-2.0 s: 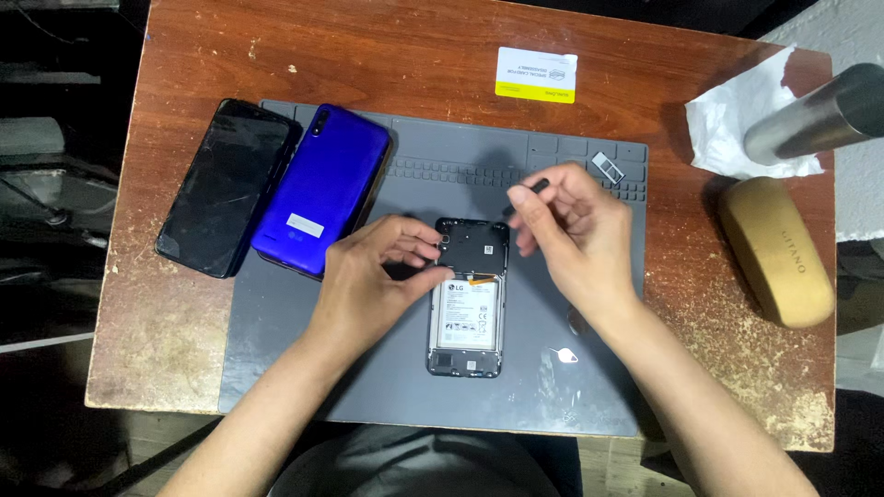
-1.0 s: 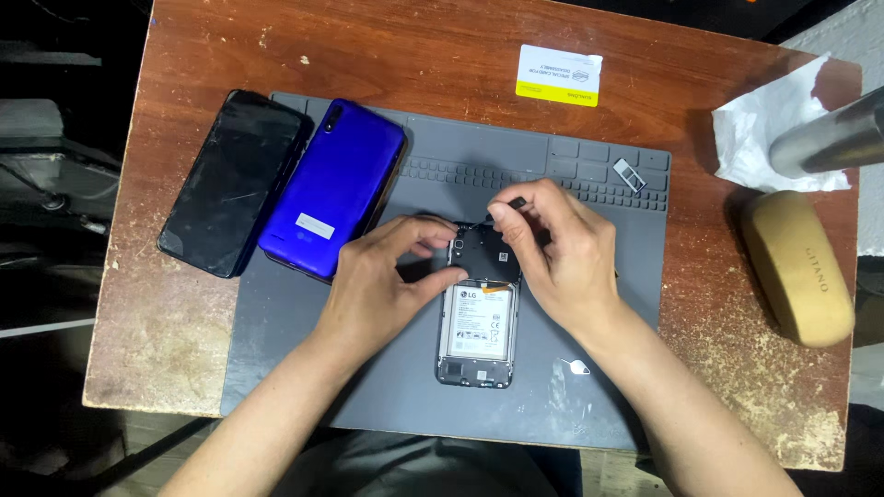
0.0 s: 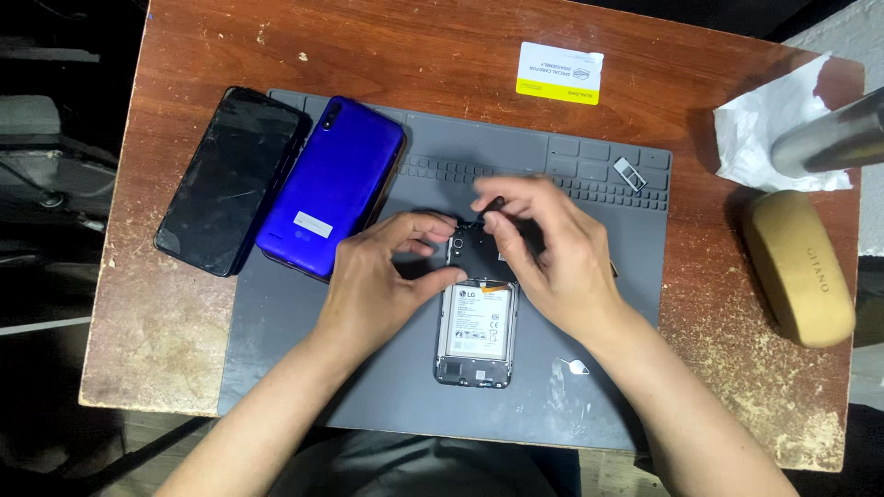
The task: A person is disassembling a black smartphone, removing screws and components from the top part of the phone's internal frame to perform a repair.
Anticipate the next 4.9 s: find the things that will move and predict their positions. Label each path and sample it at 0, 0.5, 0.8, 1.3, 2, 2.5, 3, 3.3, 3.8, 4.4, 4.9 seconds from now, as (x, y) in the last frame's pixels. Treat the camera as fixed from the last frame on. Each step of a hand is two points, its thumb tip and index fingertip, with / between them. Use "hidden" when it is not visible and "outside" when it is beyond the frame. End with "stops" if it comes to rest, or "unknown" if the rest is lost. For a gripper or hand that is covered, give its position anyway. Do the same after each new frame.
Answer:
small black precision screwdriver: (489, 210) (485, 217) (485, 215) (496, 216) (485, 217) (541, 227) (566, 274) (561, 275) (562, 280) (561, 275) (559, 266)
left hand: (469, 277)/(450, 233) (469, 277)/(453, 230) (468, 278)/(451, 236) (468, 272)/(452, 229) (466, 268)/(451, 227) (462, 262)/(459, 229) (470, 289)/(478, 226) (473, 287)/(480, 228) (474, 280)/(478, 232) (472, 279)/(485, 225) (471, 282)/(485, 232)
right hand: (491, 211)/(487, 177) (489, 213)/(462, 185) (490, 214)/(464, 197) (504, 214)/(472, 208) (486, 221)/(465, 194) (548, 232)/(528, 221) (590, 274)/(579, 265) (587, 273)/(576, 264) (579, 279)/(574, 270) (569, 276)/(562, 261) (561, 269)/(559, 262)

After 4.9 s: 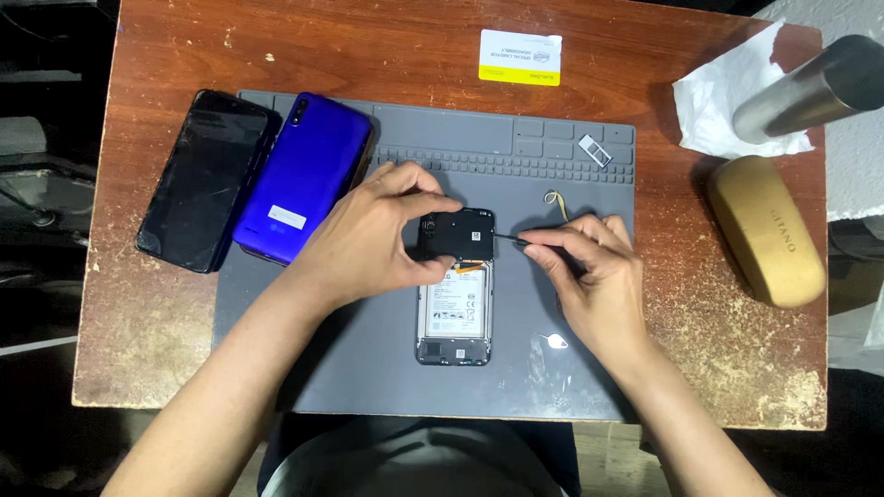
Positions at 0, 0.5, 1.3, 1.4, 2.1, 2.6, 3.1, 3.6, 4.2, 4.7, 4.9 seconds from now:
small black precision screwdriver: (529, 242) (524, 242) (522, 237) (522, 238) (548, 234) (478, 196) (471, 170) (460, 186) (460, 186) (451, 194) (445, 198)
left hand: (443, 262)/(455, 213) (444, 261)/(457, 210) (444, 259)/(451, 211) (446, 259)/(449, 213) (444, 259)/(446, 203) (440, 260)/(440, 200) (441, 264)/(430, 201) (441, 264)/(426, 201) stops
right hand: (531, 244)/(528, 238) (509, 236)/(507, 230) (509, 235)/(506, 229) (508, 237)/(508, 229) (550, 238)/(548, 230) (490, 198)/(481, 193) (470, 169)/(459, 171) (461, 174)/(452, 182) (457, 173)/(448, 183) (451, 187)/(445, 194) (441, 190)/(435, 196)

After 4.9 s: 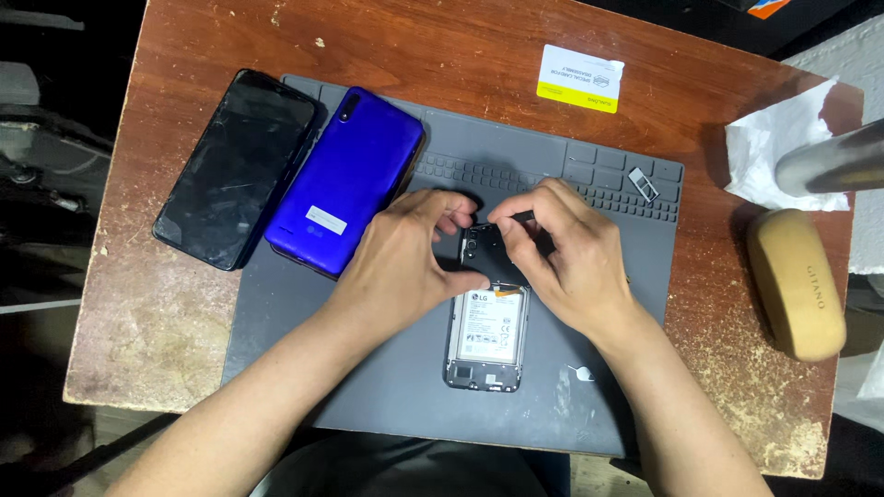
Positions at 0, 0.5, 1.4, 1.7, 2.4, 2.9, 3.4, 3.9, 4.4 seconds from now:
right hand: (504, 216)/(494, 220) (501, 212)/(490, 214) (516, 206)/(501, 199) (513, 208)/(499, 199) (495, 219)/(487, 206) (517, 212)/(503, 161) (519, 213)/(493, 209) (512, 213)/(497, 209) (493, 218)/(482, 209)

